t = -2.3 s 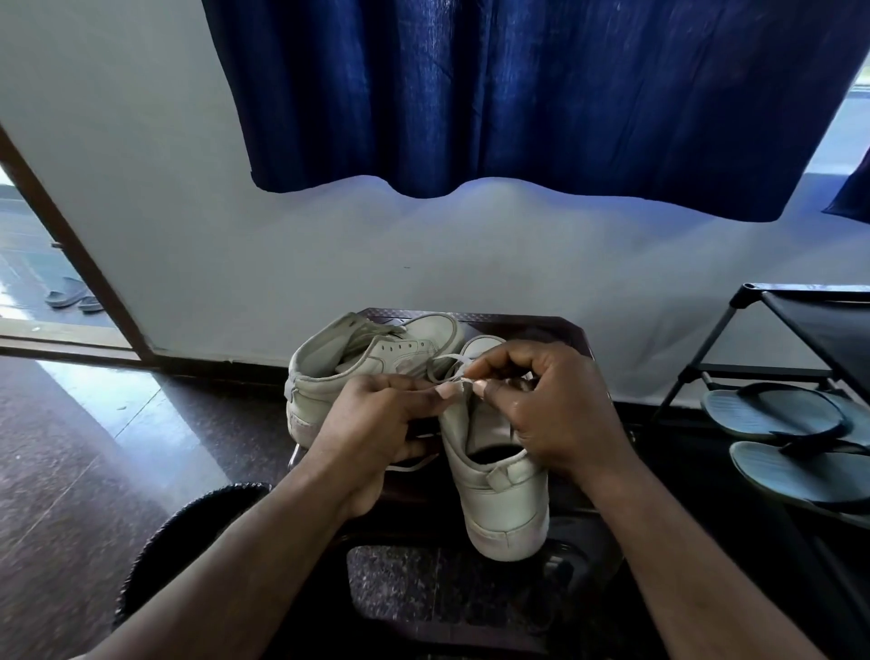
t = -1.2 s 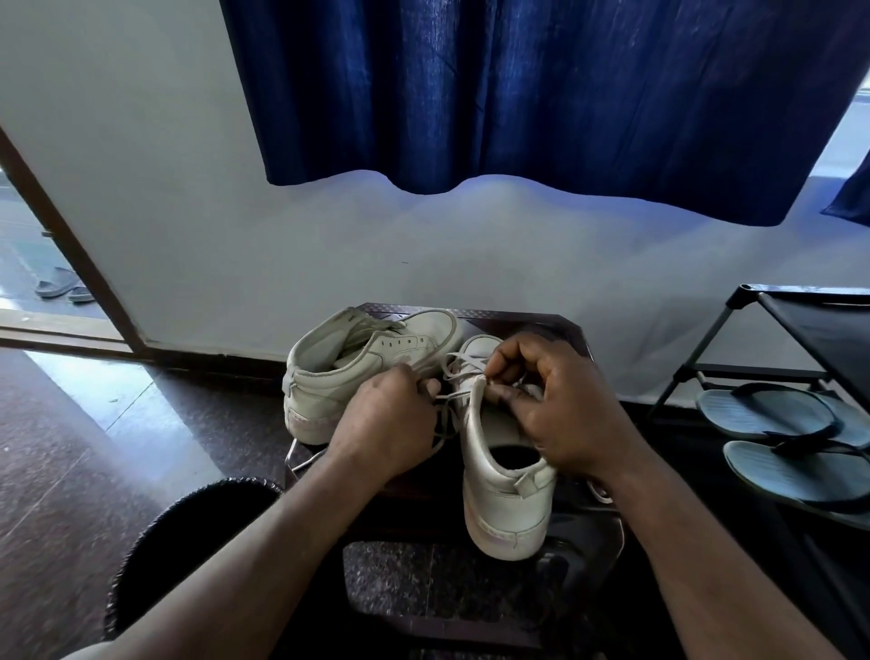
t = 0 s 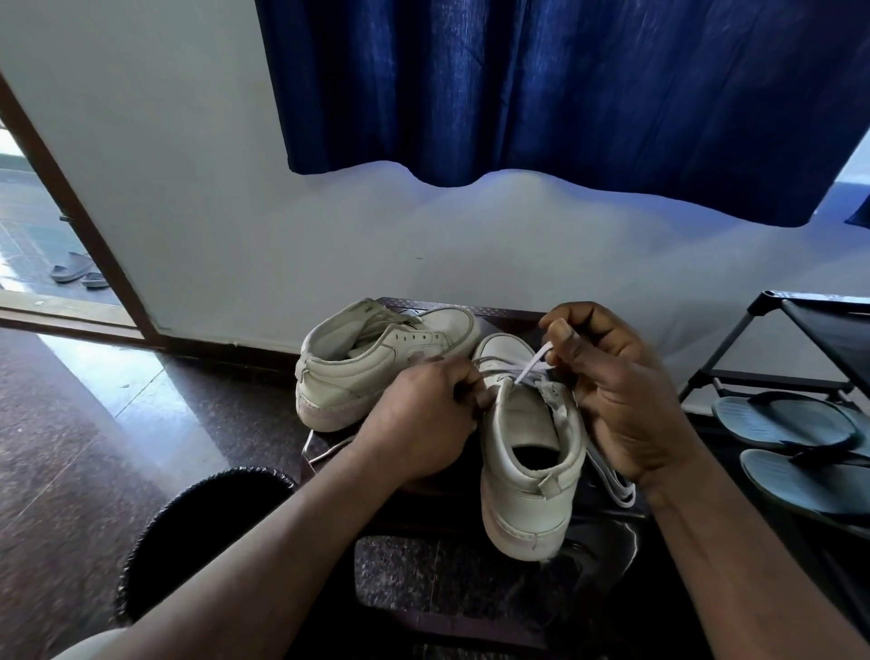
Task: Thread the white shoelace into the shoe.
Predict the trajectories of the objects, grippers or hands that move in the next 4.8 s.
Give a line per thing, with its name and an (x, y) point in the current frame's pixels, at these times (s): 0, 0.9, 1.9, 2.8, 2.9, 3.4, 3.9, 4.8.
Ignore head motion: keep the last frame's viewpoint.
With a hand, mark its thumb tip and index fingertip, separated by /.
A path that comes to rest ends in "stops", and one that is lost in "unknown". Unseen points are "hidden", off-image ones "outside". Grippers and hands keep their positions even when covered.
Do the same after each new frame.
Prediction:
white shoelace: (523, 372) (529, 375) (536, 386) (530, 385) (518, 382) (514, 385) (509, 380) (492, 393)
left hand: (482, 393)/(481, 405) (459, 407)/(456, 413) (477, 387)/(473, 395) (492, 389)/(474, 405) (459, 407)/(446, 413) (494, 374)/(481, 402) (495, 388)/(482, 406) (490, 372)/(483, 397)
right hand: (545, 331)/(548, 329) (615, 298)/(608, 293) (603, 312)/(605, 306) (541, 343)/(543, 340) (533, 348)/(539, 345) (517, 362)/(524, 362) (518, 366)/(524, 369) (532, 378)/(527, 374)

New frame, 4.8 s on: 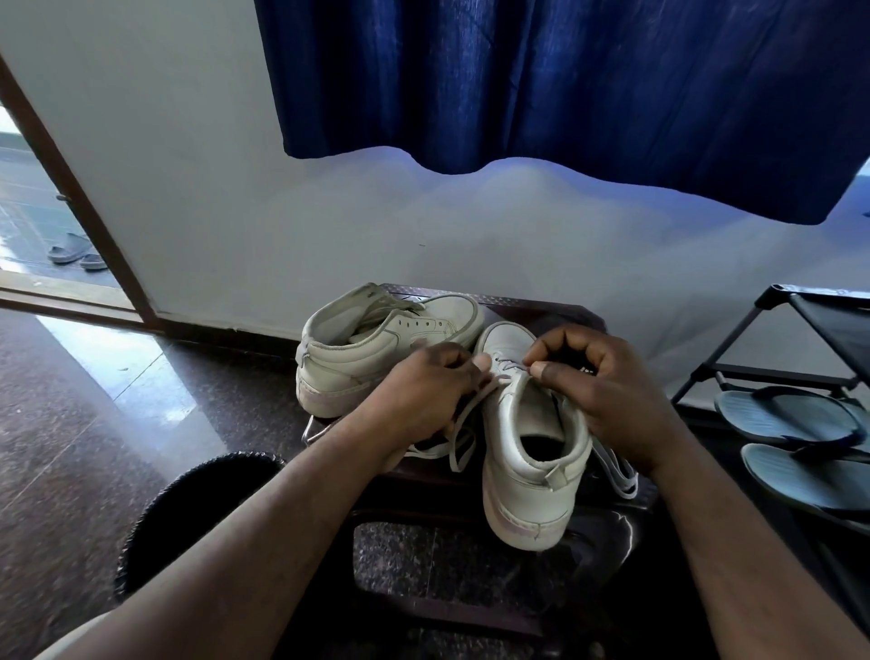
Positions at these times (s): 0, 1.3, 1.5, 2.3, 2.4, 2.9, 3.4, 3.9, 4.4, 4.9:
white shoelace: (495, 381) (585, 334) (625, 330) (538, 349) (544, 332) (573, 333) (544, 299) (551, 337) (539, 320) (533, 327)
left hand: (493, 360)/(486, 385) (516, 355)/(534, 360) (538, 349)/(530, 367) (524, 339)/(522, 326) (511, 340)/(512, 324) (555, 319)/(560, 310) (480, 303)/(476, 288) (535, 318)/(544, 291) (496, 326)/(500, 315) (502, 327)/(498, 342)
right hand: (537, 367)/(531, 363) (673, 294)/(682, 296) (752, 290)/(760, 291) (555, 327)/(549, 360) (599, 308)/(596, 323) (613, 299)/(593, 316) (635, 291)/(627, 309) (579, 312)/(572, 332) (598, 309)/(590, 326) (572, 319)/(567, 343)

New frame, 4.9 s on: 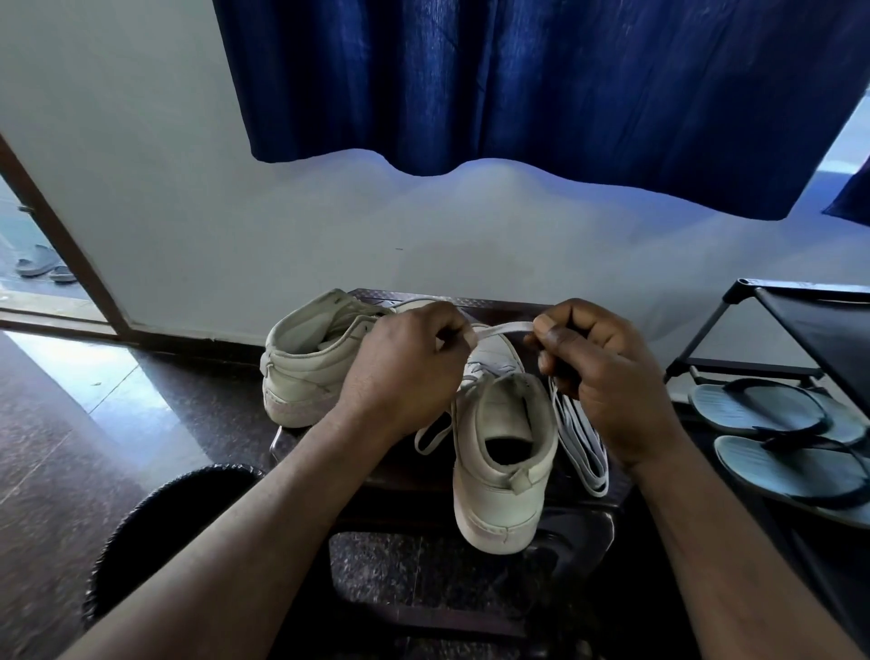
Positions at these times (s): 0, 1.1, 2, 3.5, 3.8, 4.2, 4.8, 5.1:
white shoelace: (500, 329) (524, 370) (547, 371) (520, 369) (522, 372) (513, 365) stops
left hand: (470, 330)/(466, 345) (512, 371)/(502, 379) (515, 370)/(507, 386) (513, 355)/(487, 378) (503, 348)/(479, 375) (502, 341)/(475, 370) (507, 345)/(495, 371) (507, 354)/(502, 361)
right hand: (537, 321)/(533, 344) (552, 379)/(540, 384) (569, 367)/(558, 373) (536, 381)/(532, 382) (579, 388)/(585, 398) (534, 380)/(533, 384) (547, 397)/(546, 396) (554, 407)/(559, 407)

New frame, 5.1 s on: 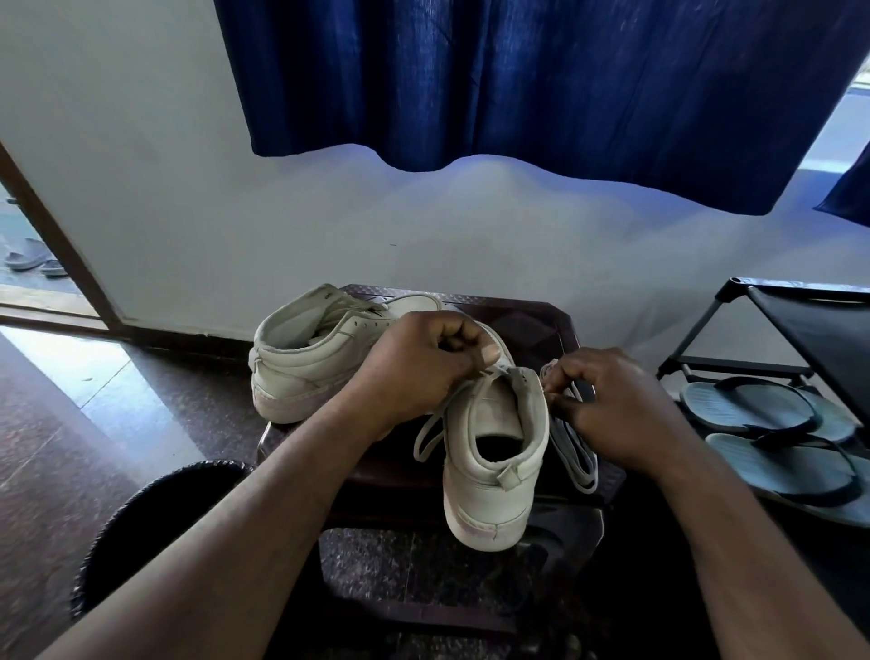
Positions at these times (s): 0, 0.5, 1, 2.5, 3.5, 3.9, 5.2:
white shoelace: (499, 365) (493, 364) (515, 368) (549, 316) (567, 319) (552, 325) (474, 374)
left hand: (497, 350)/(492, 358) (489, 357)/(488, 348) (507, 350)/(501, 362) (497, 328)/(499, 340) (546, 331)/(548, 313) (533, 335)/(529, 337) (466, 385)/(456, 390)
right hand: (544, 404)/(549, 404) (538, 390)/(534, 391) (559, 373)/(552, 374) (639, 292)/(661, 261) (601, 303)/(626, 263) (592, 300)/(592, 292) (484, 394)/(483, 386)

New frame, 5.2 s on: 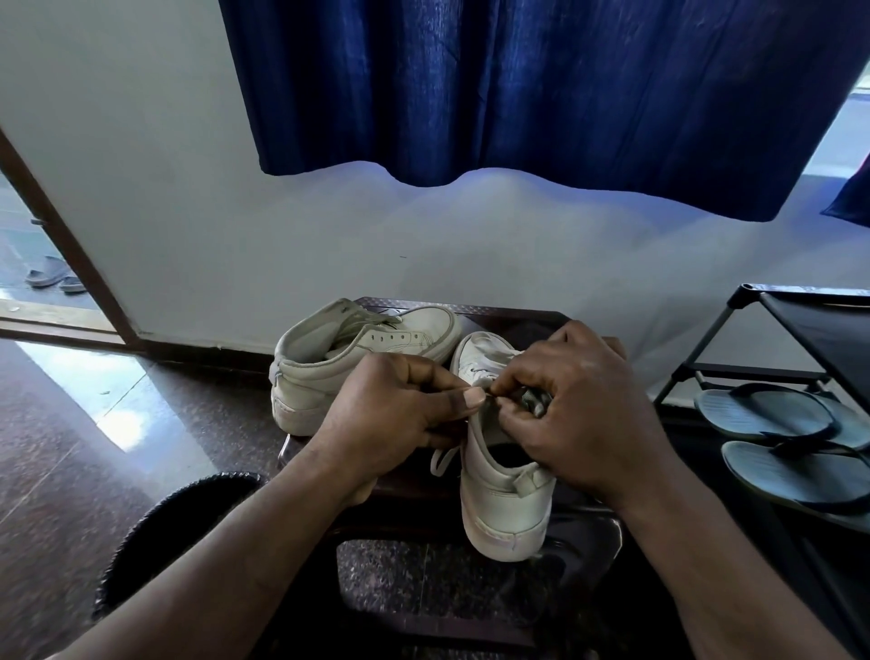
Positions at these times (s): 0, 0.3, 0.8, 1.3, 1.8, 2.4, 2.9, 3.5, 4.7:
left hand: (483, 396)/(472, 401) (501, 393)/(481, 399) (475, 379)/(478, 399) (468, 380)/(470, 401) (409, 402)/(416, 414) (416, 446)/(413, 445) (452, 417)/(426, 430) (464, 399)/(455, 416) (476, 406)/(458, 420)
right hand: (501, 405)/(499, 396) (503, 409)/(501, 395) (501, 400)/(493, 390) (487, 396)/(493, 379) (514, 376)/(514, 361) (519, 364)/(520, 361) (516, 345)/(526, 344) (527, 338)/(539, 338) (506, 390)/(502, 375)

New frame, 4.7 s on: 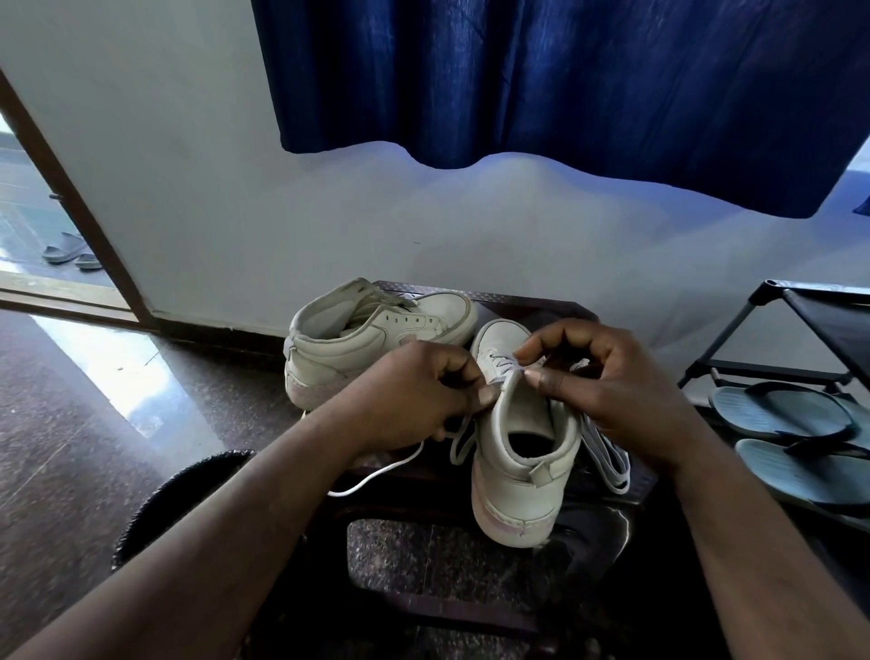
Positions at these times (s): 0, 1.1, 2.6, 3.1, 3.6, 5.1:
white shoelace: (500, 374) (487, 369) (538, 332) (550, 303) (550, 352) (524, 342)
left hand: (495, 391)/(476, 404) (482, 296)/(477, 280) (521, 326)/(524, 332) (503, 305)/(495, 319) (549, 331)/(559, 332) (521, 329)/(530, 327)
right hand: (526, 377)/(523, 360) (503, 357)/(495, 339) (566, 316)/(565, 339) (642, 287)/(636, 311) (573, 318)/(563, 340) (537, 387)/(554, 376)

